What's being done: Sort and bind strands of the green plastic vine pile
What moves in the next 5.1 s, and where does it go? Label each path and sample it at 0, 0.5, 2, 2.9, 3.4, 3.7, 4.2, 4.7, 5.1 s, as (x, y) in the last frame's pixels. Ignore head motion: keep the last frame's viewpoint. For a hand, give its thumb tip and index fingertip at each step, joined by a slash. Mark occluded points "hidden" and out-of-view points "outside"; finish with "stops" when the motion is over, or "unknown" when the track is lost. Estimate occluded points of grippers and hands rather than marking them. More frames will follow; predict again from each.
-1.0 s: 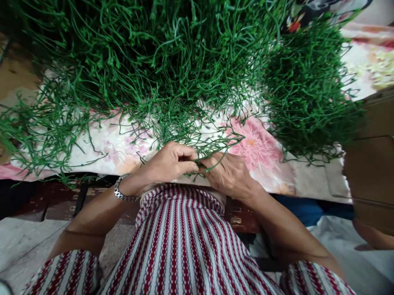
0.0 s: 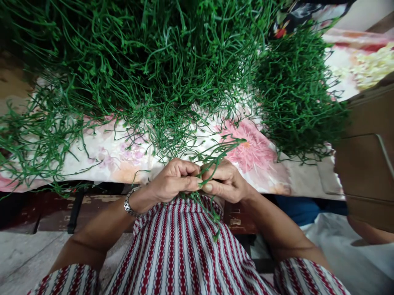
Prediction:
bunch of green plastic vine strands: (206, 170) (204, 178) (198, 174) (206, 177) hidden hidden hidden hidden hidden
green plastic vine sprig: hidden hidden hidden hidden (185, 142) (186, 140) (188, 142) (194, 148) (193, 153)
left hand: (207, 181)/(187, 186) (206, 166)/(193, 175) (197, 175)/(191, 182) (204, 193)/(192, 194) (188, 161)/(176, 171) (193, 153)/(185, 164) (195, 152)/(191, 163) (197, 152)/(192, 158) (195, 148)/(192, 158)
right hand: (203, 186)/(212, 191) (208, 171)/(209, 178) (202, 179)/(203, 180) (218, 194)/(219, 200) unknown

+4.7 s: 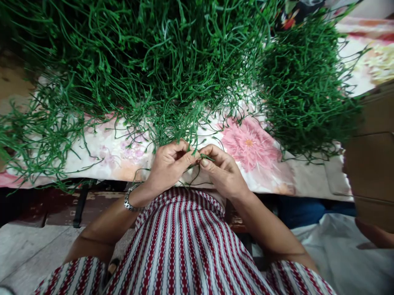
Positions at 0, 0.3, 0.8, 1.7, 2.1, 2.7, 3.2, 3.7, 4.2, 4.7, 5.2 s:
green plastic vine sprig: (194, 147) (193, 153) (192, 163) (198, 160) hidden hidden hidden hidden hidden hidden hidden
bunch of green plastic vine strands: hidden hidden hidden hidden (192, 168) (192, 168) (185, 162) (184, 166) (181, 166) (193, 167) (192, 179)
left hand: (197, 152)/(192, 157) (195, 148)/(192, 157) (195, 145)/(193, 158) (179, 125)/(182, 140) (174, 120)/(177, 138) (165, 165)/(167, 178) (184, 163)/(180, 157) (184, 165)/(182, 169) (178, 171)/(187, 169) (181, 172)/(192, 168) (191, 175)/(193, 180)
right hand: (201, 161)/(200, 158) (202, 161)/(196, 162) (201, 167)/(198, 176) (186, 166)/(192, 145) unknown

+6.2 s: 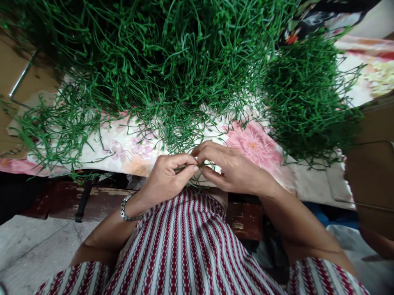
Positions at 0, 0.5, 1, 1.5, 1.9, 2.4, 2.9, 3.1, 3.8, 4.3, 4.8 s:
bunch of green plastic vine strands: (201, 170) (197, 175) (196, 171) (194, 166) (197, 164) (195, 166) (195, 170) (195, 171) (197, 172) (192, 177) (203, 179)
left hand: (195, 167)/(199, 171) (190, 171)/(192, 180) (192, 165)/(194, 171) (194, 155)/(194, 152) (192, 160)/(194, 155) (190, 162)/(192, 166) (192, 167)/(190, 166) (193, 168)/(191, 168) (189, 166)/(190, 170) (200, 172)/(184, 176) (200, 176)/(180, 180)
right hand: (206, 167)/(200, 166) (196, 176)/(206, 177) (225, 160)/(221, 163) (191, 166)/(193, 162) (194, 165)/(192, 153) (194, 169)/(196, 165) (197, 169)/(197, 171) (198, 172)/(198, 174) (194, 171)/(197, 172) (194, 172)/(202, 173) (201, 183)/(213, 183)

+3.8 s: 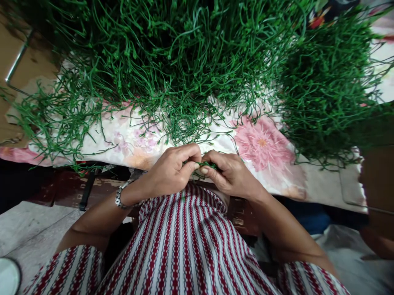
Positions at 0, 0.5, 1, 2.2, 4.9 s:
bunch of green plastic vine strands: (203, 169) (198, 174) (209, 176) (208, 161) hidden
left hand: (194, 162)/(196, 166) (207, 169)/(189, 172) (207, 173)/(185, 176) (206, 141)/(194, 155) unknown
right hand: (200, 168)/(203, 168) (200, 168)/(208, 170) (208, 180)/(220, 181) (208, 161)/(207, 149) unknown

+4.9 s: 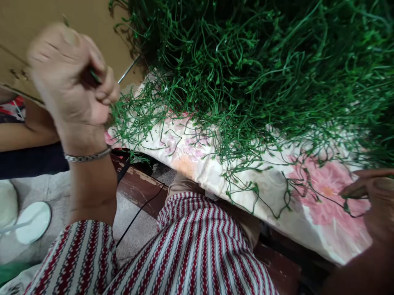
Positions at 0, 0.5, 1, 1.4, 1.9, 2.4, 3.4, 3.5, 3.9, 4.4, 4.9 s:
bunch of green plastic vine strands: hidden hidden (365, 192) (334, 202) (251, 195) (269, 200) (277, 193) (274, 198) (261, 197) (286, 202) hidden
thin green plastic stem: (89, 70) (91, 82) (112, 87) hidden hidden hidden hidden hidden hidden hidden hidden
left hand: (102, 36)/(98, 76) (150, 73)/(147, 100) (167, 122)/(170, 118) (187, 141)/(192, 141) (232, 186)/(234, 187) (257, 194)/(268, 193) (223, 180)/(228, 167) (229, 187)/(235, 175) (258, 204)/(257, 205) (251, 191)/(272, 189) (249, 177)/(253, 173)

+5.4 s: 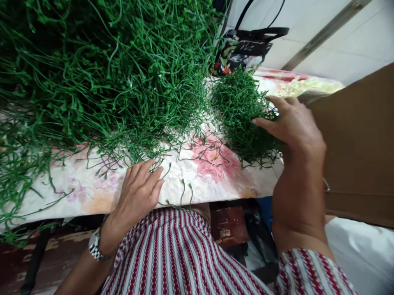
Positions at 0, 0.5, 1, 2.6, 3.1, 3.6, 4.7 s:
few green plastic vine strands: (200, 152) (202, 153) (185, 164) (259, 113) hidden hidden hidden
forked green plastic strand: (187, 192) (187, 192) (187, 192) (187, 192) (187, 192) (187, 192) (215, 183)
left hand: (159, 179)/(163, 170) (168, 204)/(172, 209) (154, 181)/(155, 184) (163, 234)/(172, 240) (165, 204)/(165, 199) (169, 225)/(170, 231) (211, 175)/(216, 179)
right hand: (254, 119)/(269, 96) (212, 149)/(211, 147) (189, 161)/(187, 157) (257, 112)/(261, 102) (247, 148)/(239, 142) (202, 188)/(202, 181) (224, 173)/(216, 170)

